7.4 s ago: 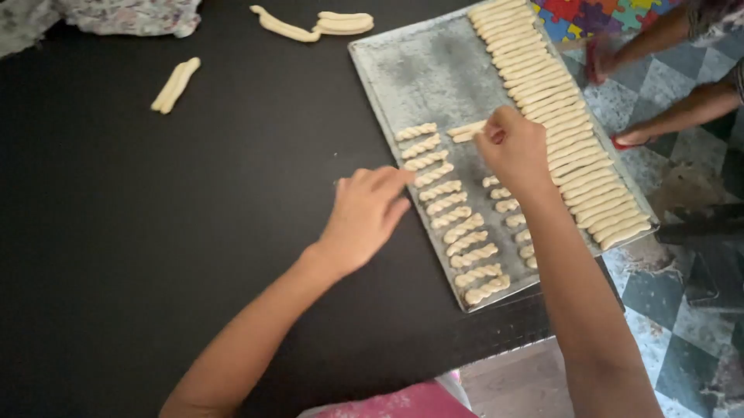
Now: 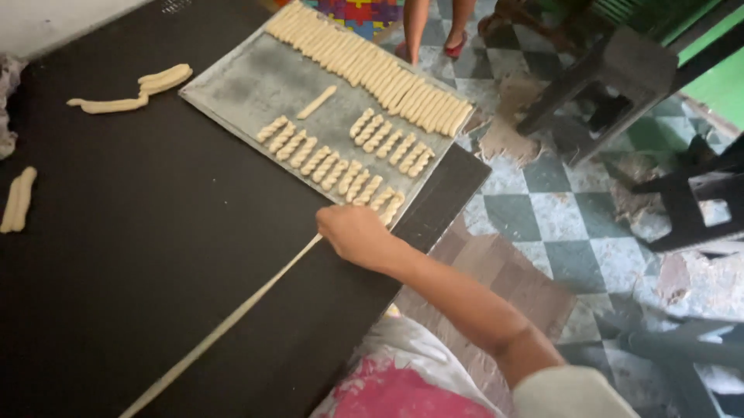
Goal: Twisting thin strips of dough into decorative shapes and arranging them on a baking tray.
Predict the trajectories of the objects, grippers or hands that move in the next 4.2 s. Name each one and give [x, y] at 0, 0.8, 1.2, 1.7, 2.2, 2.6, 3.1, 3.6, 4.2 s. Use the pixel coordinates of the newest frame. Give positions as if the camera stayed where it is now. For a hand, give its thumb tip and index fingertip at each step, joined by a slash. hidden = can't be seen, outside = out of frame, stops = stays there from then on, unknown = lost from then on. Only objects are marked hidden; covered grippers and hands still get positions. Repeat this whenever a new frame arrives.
thin dough strip: [227, 324] [233, 263] [242, 249] [249, 255] [281, 291] [273, 313] [240, 254] [265, 283] [244, 272]
right hand: [326, 229]/[327, 225] [250, 249]/[236, 234] [283, 246]/[271, 246] [326, 244]/[320, 230] [348, 267]/[343, 250] [337, 291]/[330, 283] [301, 261]/[285, 235] [333, 251]/[330, 244] [258, 261]/[239, 232]

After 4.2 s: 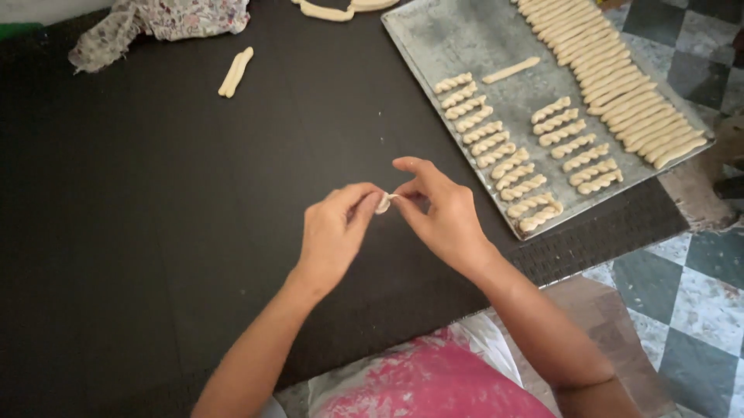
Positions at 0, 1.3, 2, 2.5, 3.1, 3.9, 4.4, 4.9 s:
thin dough strip: [384, 203] [522, 117] [542, 100] stops
thin dough strip: [511, 70] [511, 70] [511, 70] [440, 130] [334, 231] [315, 220] [371, 209] [393, 206]
left hand: [376, 196]/[382, 195] [495, 129]/[492, 128] [507, 119]/[513, 92] [391, 141]/[399, 125] [206, 276]/[210, 258] [293, 219]/[301, 206] [378, 196]/[377, 190] [310, 186]/[315, 181]
right hand: [399, 200]/[396, 165] [559, 105]/[562, 97] [547, 70]/[547, 61] [462, 113]/[458, 98] [483, 187]/[482, 177] [348, 196]/[343, 185] [389, 221]/[385, 202] [475, 223]/[475, 213]

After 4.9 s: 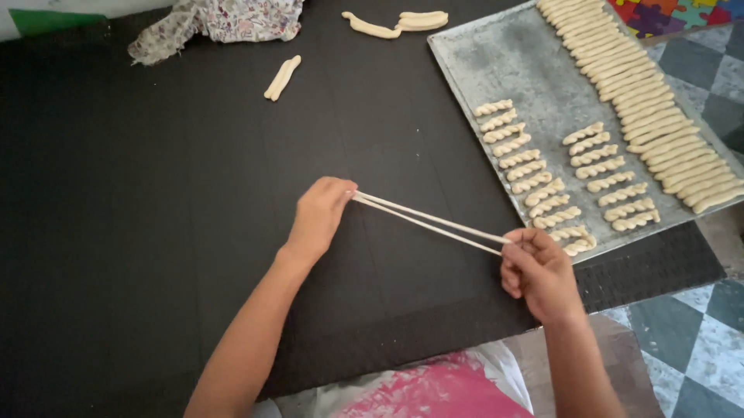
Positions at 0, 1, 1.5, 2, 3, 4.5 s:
thin dough strip: [428, 222] [400, 309] [416, 212] [435, 233] [450, 233] [576, 123]
left hand: [348, 194]/[354, 190] [324, 293]/[330, 275] [347, 186]/[362, 165] [372, 215]/[361, 175] [446, 235]/[447, 223] [560, 126]/[548, 131]
right hand: [508, 247]/[508, 238] [473, 335]/[471, 314] [473, 244]/[471, 229] [500, 254]/[504, 225] [458, 230]/[466, 194] [585, 119]/[593, 112]

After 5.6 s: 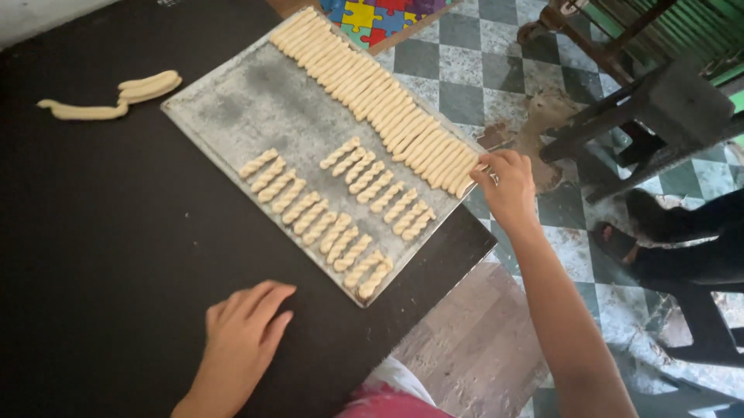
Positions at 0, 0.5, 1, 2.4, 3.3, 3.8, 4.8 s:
thin dough strip: [471, 179] [472, 178] [247, 342] [108, 375] [146, 374] [126, 404] [195, 324]
left hand: [287, 314]/[293, 292] [244, 396]/[253, 369] [184, 356]/[229, 329] outside outside [127, 395]/[113, 367] [83, 342]/[87, 336]
right hand: [476, 172]/[479, 165] [479, 172]/[486, 174] [274, 313]/[263, 302] [241, 283]/[247, 288] [277, 269]/[281, 261] [123, 377]/[129, 360] [289, 315]/[278, 293]

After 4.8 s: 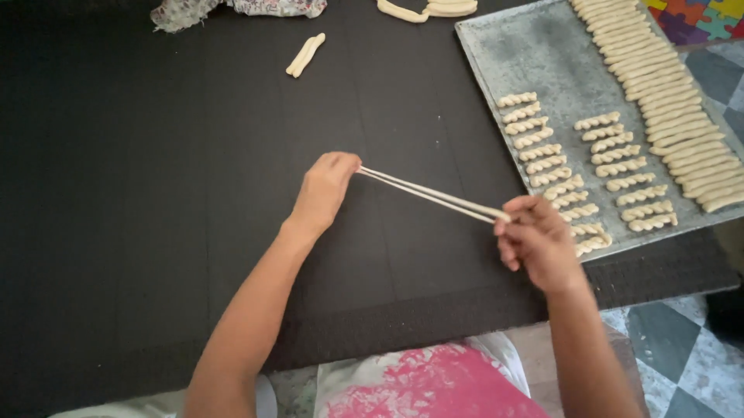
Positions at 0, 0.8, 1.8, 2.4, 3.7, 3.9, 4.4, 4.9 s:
thin dough strip: [432, 196] [414, 240] [428, 191] [410, 217] [471, 216] [489, 210] [575, 131] [591, 112]
left hand: [352, 169]/[357, 166] [363, 239]/[348, 195] [402, 120]/[387, 88] [343, 220]/[347, 202] [468, 215]/[472, 206] [485, 214]/[496, 201] [545, 141]/[530, 141] [574, 120]/[564, 120]
right hand: [508, 229]/[508, 206] [483, 257]/[488, 226] [477, 219]/[476, 200] [477, 227]/[482, 198] [479, 201]/[473, 197] [501, 206]/[496, 202] [610, 128]/[611, 118] [616, 111]/[617, 104]

